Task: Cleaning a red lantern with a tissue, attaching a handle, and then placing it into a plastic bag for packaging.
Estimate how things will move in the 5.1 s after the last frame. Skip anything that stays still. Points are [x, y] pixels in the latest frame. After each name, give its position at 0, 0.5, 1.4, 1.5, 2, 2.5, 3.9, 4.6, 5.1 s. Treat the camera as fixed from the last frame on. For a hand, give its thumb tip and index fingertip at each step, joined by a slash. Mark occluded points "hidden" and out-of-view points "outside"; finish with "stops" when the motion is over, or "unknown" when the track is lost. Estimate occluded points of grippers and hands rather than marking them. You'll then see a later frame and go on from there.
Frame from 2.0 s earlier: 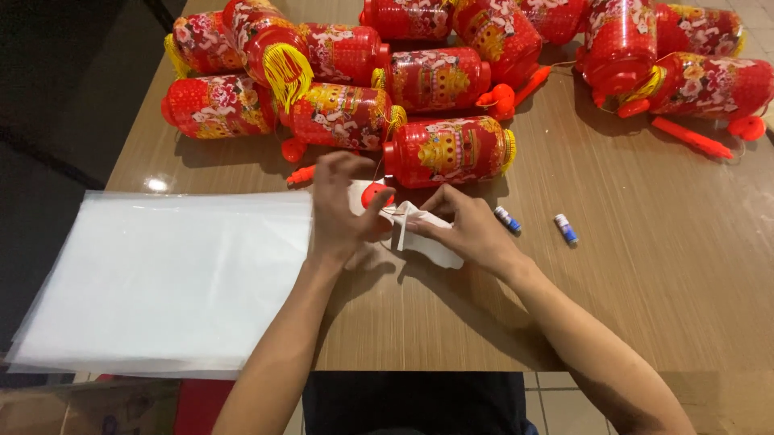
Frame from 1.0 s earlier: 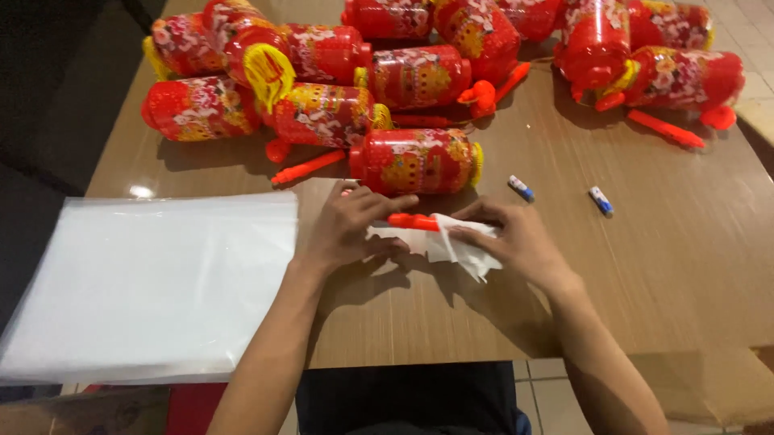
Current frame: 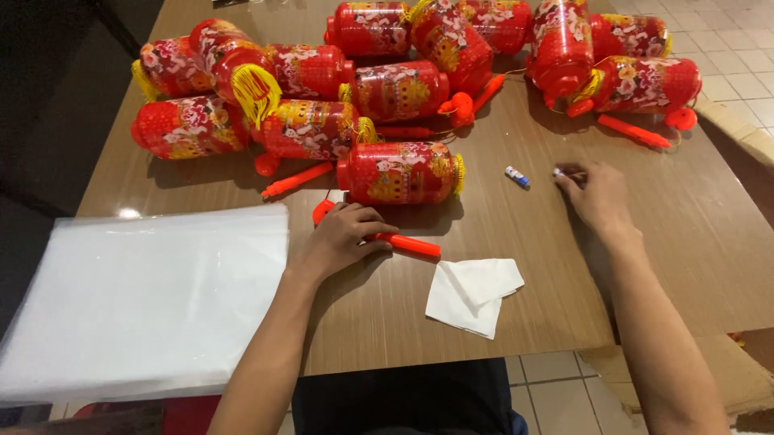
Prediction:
orange-red handle tube: [409, 244] [406, 245] [399, 252] [402, 247] [400, 221] [409, 218] [404, 219] [407, 220] [379, 205]
orange-red handle cap with round head: [327, 215] [323, 215] [322, 215] [322, 215] [333, 217] hidden [379, 224] [342, 220] [392, 240]
blue and white battery: [565, 176] [483, 204] [449, 235] [450, 236] hidden hidden hidden [450, 231] [445, 240]
blue and white battery: [518, 176] [476, 205] [446, 242] [446, 242] hidden hidden hidden hidden [446, 226]
left hand: [388, 244]/[393, 233] [387, 247]/[388, 233] [377, 253]/[380, 237] [378, 250]/[381, 234] [394, 231]/[390, 209] [394, 228]/[380, 218] [390, 226]/[376, 231] [413, 238]/[411, 216] [380, 211]/[390, 201]
right hand: [556, 177]/[558, 168] [473, 213]/[471, 195] [442, 250]/[441, 226] [441, 248]/[441, 224] [407, 216]/[403, 219] [409, 223]/[403, 205] [418, 217]/[420, 213] [411, 235]/[420, 214] [450, 251]/[457, 239]

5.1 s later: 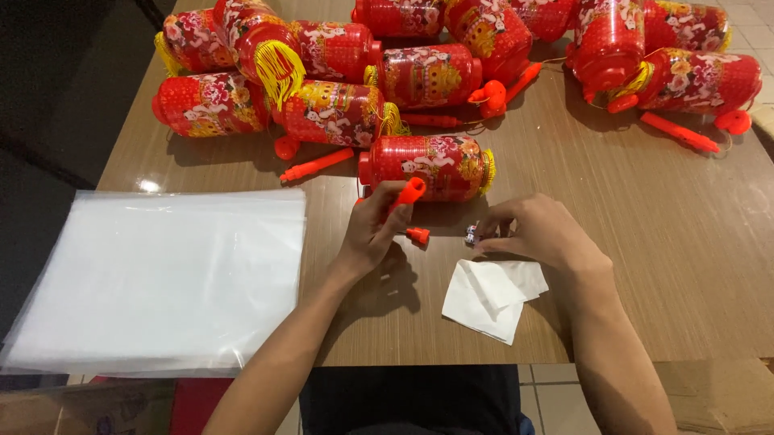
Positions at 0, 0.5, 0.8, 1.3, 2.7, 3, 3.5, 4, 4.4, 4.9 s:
orange-red handle tube: [406, 198] [418, 212] [425, 220] [427, 228] [422, 218] [420, 217] [432, 221] [475, 193] [463, 211] [456, 214]
orange-red handle cap with round head: [415, 234] [415, 234] [415, 234] [415, 234] [415, 234] [415, 234] [415, 234] [413, 240] [415, 214] [411, 212]
blue and white battery: [473, 239] [472, 240] [480, 216] [470, 214] hidden hidden hidden hidden hidden hidden
blue and white battery: [473, 230] [473, 230] hidden hidden [465, 202] [460, 205] [455, 215] [466, 186] [438, 201] [424, 211]
left hand: [407, 205]/[417, 195] [425, 219]/[430, 204] [434, 231]/[438, 215] [441, 240]/[444, 219] [433, 229]/[429, 210] [432, 230]/[429, 210] [437, 237]/[431, 207] [420, 232]/[423, 224] [419, 225]/[422, 207] [415, 220]/[424, 203]
right hand: [477, 252]/[485, 239] [473, 247]/[481, 236] [476, 227]/[473, 203] [468, 223]/[476, 203] [466, 207]/[480, 192] [461, 212]/[472, 190] [445, 227]/[444, 200] [480, 202]/[467, 175] [451, 218]/[452, 185] [444, 220]/[441, 204]

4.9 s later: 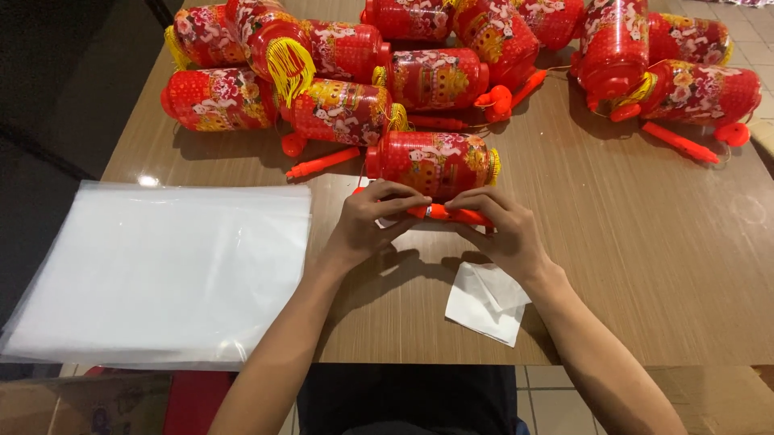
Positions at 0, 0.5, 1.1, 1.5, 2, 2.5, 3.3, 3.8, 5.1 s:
orange-red handle tube: [461, 215] [450, 219] [450, 217] [442, 220] [444, 221] [451, 217] [453, 213] [447, 218] [447, 222]

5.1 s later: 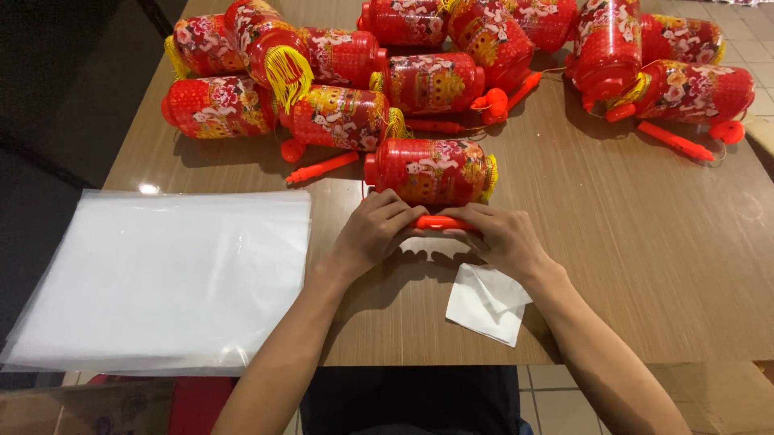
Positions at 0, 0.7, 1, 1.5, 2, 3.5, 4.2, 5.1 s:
orange-red handle tube: [445, 222] [451, 231] [451, 229] [446, 239] [446, 239] [445, 235] [442, 225] [441, 224]
orange-red handle cap with round head: [417, 222] [422, 232] [423, 231] [410, 242] [410, 240] [411, 234] [417, 222] [413, 222]
left hand: [426, 230]/[425, 210] [430, 242]/[429, 221] [430, 240]/[430, 220] [429, 254]/[427, 234] [426, 253]/[425, 235] [426, 247]/[426, 230] [423, 230]/[423, 217] [431, 233]/[418, 218]
right hand: [447, 230]/[441, 215] [442, 235]/[445, 233] [441, 237]/[444, 232] [446, 250]/[443, 236] [445, 250]/[443, 238] [436, 242]/[440, 238] [442, 226]/[432, 226] [443, 230]/[438, 214]

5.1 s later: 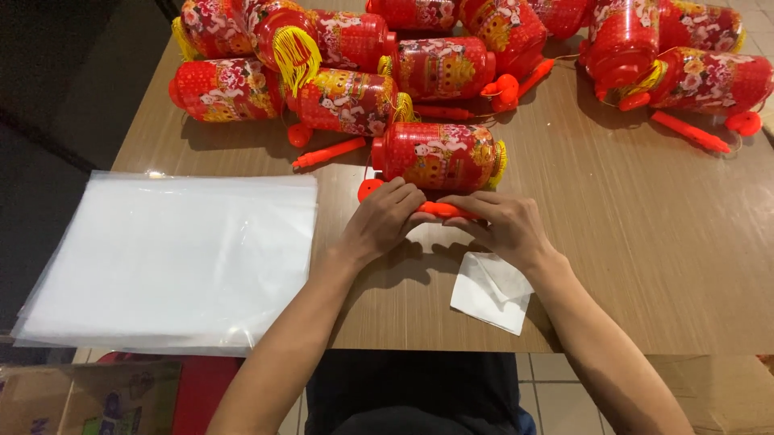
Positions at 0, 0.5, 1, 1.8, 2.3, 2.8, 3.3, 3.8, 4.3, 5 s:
orange-red handle tube: [447, 210] [449, 211] [455, 205] [456, 202] [453, 203] [450, 203] [467, 198] [449, 205] [405, 189] [401, 186]
orange-red handle cap with round head: [420, 208] [423, 210] [422, 204] [422, 203] [421, 202] [421, 202] [414, 193] [371, 198] [422, 220] [422, 220]
blue and white battery: hidden hidden hidden hidden hidden hidden [439, 191] [487, 187] [441, 210] [504, 192]
left hand: [438, 219]/[425, 205] [439, 224]/[418, 209] [434, 211]/[432, 192] [432, 209]/[430, 194] [428, 208]/[429, 197] [429, 208]/[428, 196] [428, 205]/[425, 186] [443, 228]/[444, 187] [402, 180]/[395, 174] [390, 170]/[395, 172]
right hand: [449, 216]/[446, 201] [452, 215]/[448, 200] [456, 211]/[455, 198] [456, 207]/[456, 189] [457, 204]/[457, 189] [459, 200]/[456, 194] [460, 203]/[459, 179] [455, 206]/[467, 171] [443, 210]/[432, 199] [513, 161]/[496, 164]

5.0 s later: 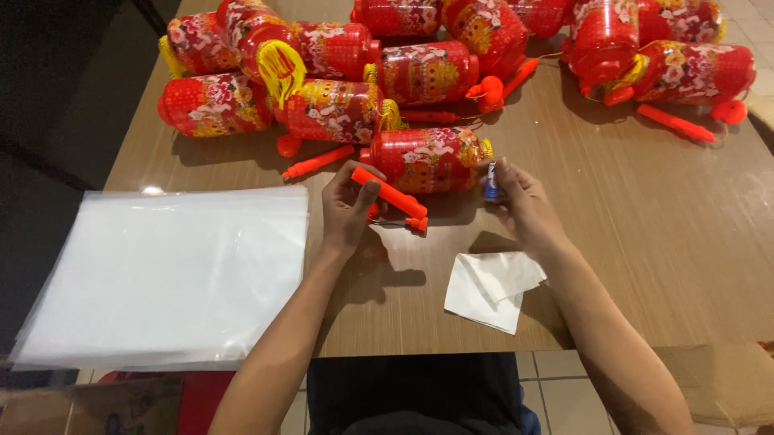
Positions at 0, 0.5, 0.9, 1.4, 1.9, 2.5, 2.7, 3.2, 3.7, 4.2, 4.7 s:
orange-red handle tube: [389, 192] [412, 209] [414, 216] [416, 215] [415, 203] [452, 203] [482, 176] [458, 212] [459, 216] [454, 211] [454, 209]
orange-red handle cap with round head: [414, 224] [414, 224] [414, 224] [414, 224] [414, 224] [420, 222] [422, 223] [417, 212] stops
blue and white battery: [491, 184] [594, 212] [618, 228] [627, 239] [619, 239] stops
blue and white battery: [491, 193] [561, 217] [610, 234] [620, 243] [606, 238] stops
left hand: [377, 177]/[383, 178] [405, 195]/[406, 193] [407, 198]/[407, 198] [409, 198]/[412, 197] [403, 196]/[401, 193] [432, 229]/[425, 207] [418, 236]/[419, 214] [423, 222]/[424, 203] [425, 221]/[427, 203] [422, 216]/[428, 198] [422, 215]/[427, 197]
right hand: [498, 162]/[483, 166] [570, 212]/[585, 206] [593, 231]/[610, 211] [599, 237]/[614, 223] [584, 234]/[611, 219] [447, 207]/[444, 189] [474, 187]/[469, 166] [452, 220]/[451, 202] [454, 219]/[453, 212] [451, 216]/[446, 202] [444, 220]/[443, 187]

